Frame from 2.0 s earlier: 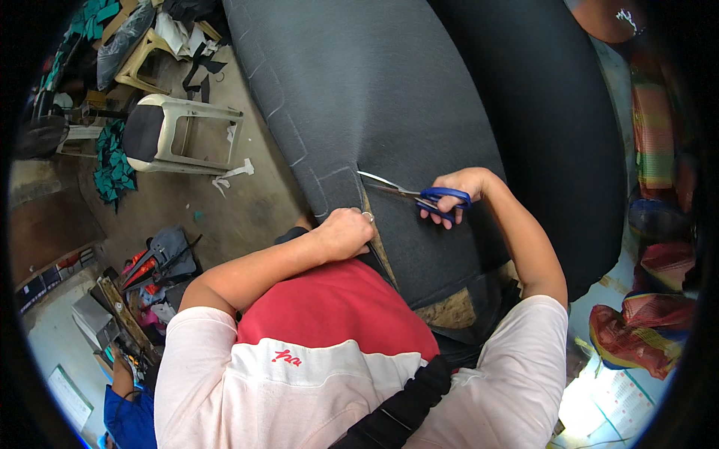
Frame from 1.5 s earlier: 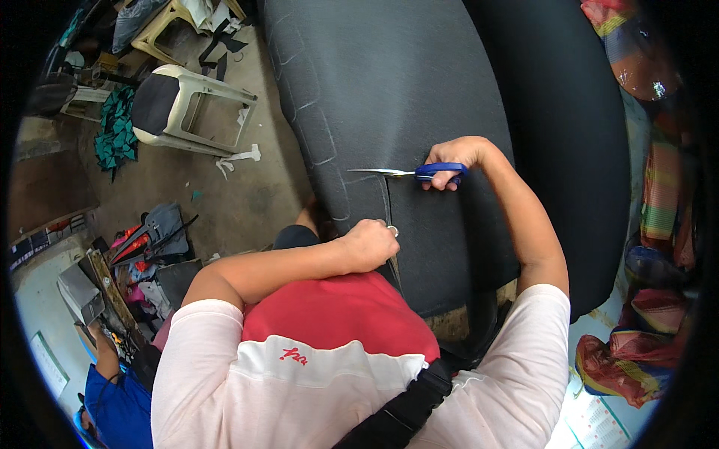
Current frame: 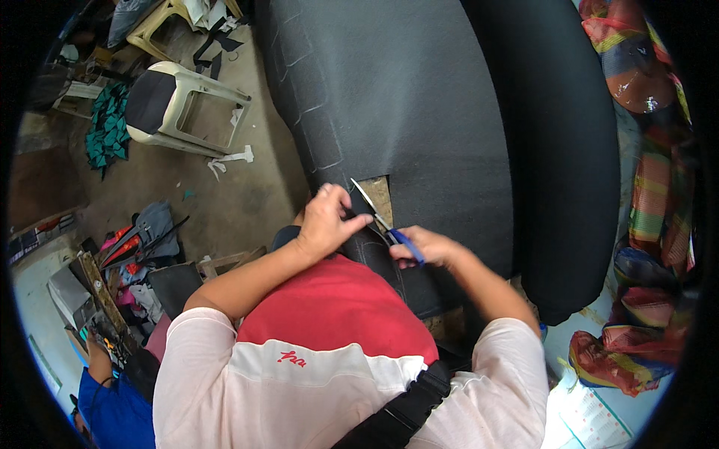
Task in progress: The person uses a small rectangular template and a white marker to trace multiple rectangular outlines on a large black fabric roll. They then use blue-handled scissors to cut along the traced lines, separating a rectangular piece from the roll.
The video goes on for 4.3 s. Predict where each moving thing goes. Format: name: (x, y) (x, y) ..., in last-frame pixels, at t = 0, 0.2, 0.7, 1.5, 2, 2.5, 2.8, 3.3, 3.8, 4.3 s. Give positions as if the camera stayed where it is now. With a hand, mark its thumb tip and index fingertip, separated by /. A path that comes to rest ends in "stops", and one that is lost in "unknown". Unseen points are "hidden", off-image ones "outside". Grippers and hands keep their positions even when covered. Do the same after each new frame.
blue-handled scissors: (385, 228) (367, 218) (353, 198) (339, 178) (331, 153) (338, 146) (341, 147) (347, 147) (344, 134) (346, 127)
chalk-marked black fabric piece: (299, 90) (297, 84) (288, 59) (283, 39) (284, 17) (283, 16) (278, 17) (280, 42) (271, 74) (266, 101)
left hand: (366, 217)/(344, 207) (344, 195)/(332, 181) (308, 117)/(329, 123) (306, 121)/(323, 146) (305, 117)/(335, 145) (282, 68)/(311, 90) (308, 87)/(336, 112) (302, 110)/(280, 106) (217, 142)/(230, 149) (194, 203)/(205, 207)
right hand: (385, 251)/(390, 254) (355, 237)/(361, 243) (336, 224)/(351, 226) (319, 211)/(345, 207) (309, 181)/(325, 181) (318, 171)/(341, 181) (325, 166)/(346, 178) (339, 166)/(345, 170) (343, 166)/(345, 171) (334, 142)/(340, 154)

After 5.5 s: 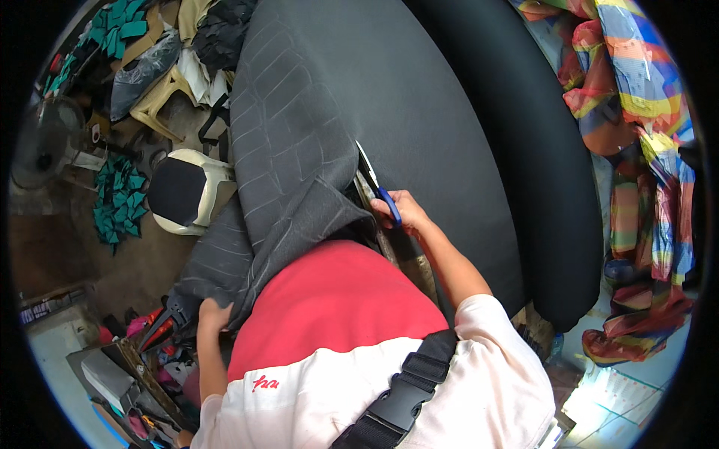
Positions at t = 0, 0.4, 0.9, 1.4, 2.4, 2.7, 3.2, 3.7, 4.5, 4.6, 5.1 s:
blue-handled scissors: (376, 186) (386, 180) (393, 191) (367, 169) (361, 150) (351, 135) (344, 125) (330, 92) (313, 68) (309, 57) (304, 46)
chalk-marked black fabric piece: (281, 168) (299, 146) (306, 134) (306, 145) (294, 127) (289, 124) (277, 116) (267, 112) (233, 118) hidden hidden
left hand: (229, 297)/(211, 286) (273, 191)/(284, 202) (329, 179)/(321, 144) (306, 192)/(320, 172) (292, 183)/(294, 172) (281, 178)/(283, 171) (246, 171)/(244, 160) (214, 177)/(213, 164) (173, 203)/(177, 197) unknown
right hand: (369, 201)/(385, 212) (379, 193)/(389, 205) (378, 199)/(387, 211) (359, 186)/(363, 193) (351, 164)/(364, 179) (341, 148)/(352, 164) (333, 131)/(347, 148) (319, 104)/(333, 117) (300, 72)/(315, 88) (296, 64)/(309, 80) (289, 48)/(301, 65)

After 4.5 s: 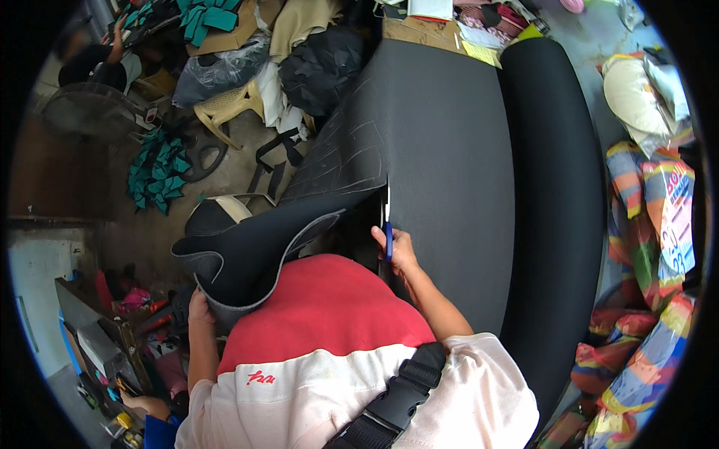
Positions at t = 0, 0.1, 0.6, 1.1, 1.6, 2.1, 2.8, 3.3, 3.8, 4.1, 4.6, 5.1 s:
blue-handled scissors: (388, 220) (389, 204) (390, 178) (390, 140) (390, 143) (387, 122) (383, 98) (382, 82) (384, 60) (385, 52) (406, 81) (465, 304)
chalk-marked black fabric piece: (292, 213) hidden hidden hidden hidden hidden hidden hidden hidden hidden hidden (519, 6)
right hand: (373, 222)/(380, 241) (373, 211)/(379, 229) (374, 177)/(379, 196) (376, 143)/(381, 163) (374, 149)/(379, 166) (372, 123)/(379, 142) (367, 99)/(376, 119) (368, 76)/(377, 96) (371, 51)/(377, 71) (373, 38)/(380, 58) (393, 79)/(402, 98) (453, 307)/(456, 318)

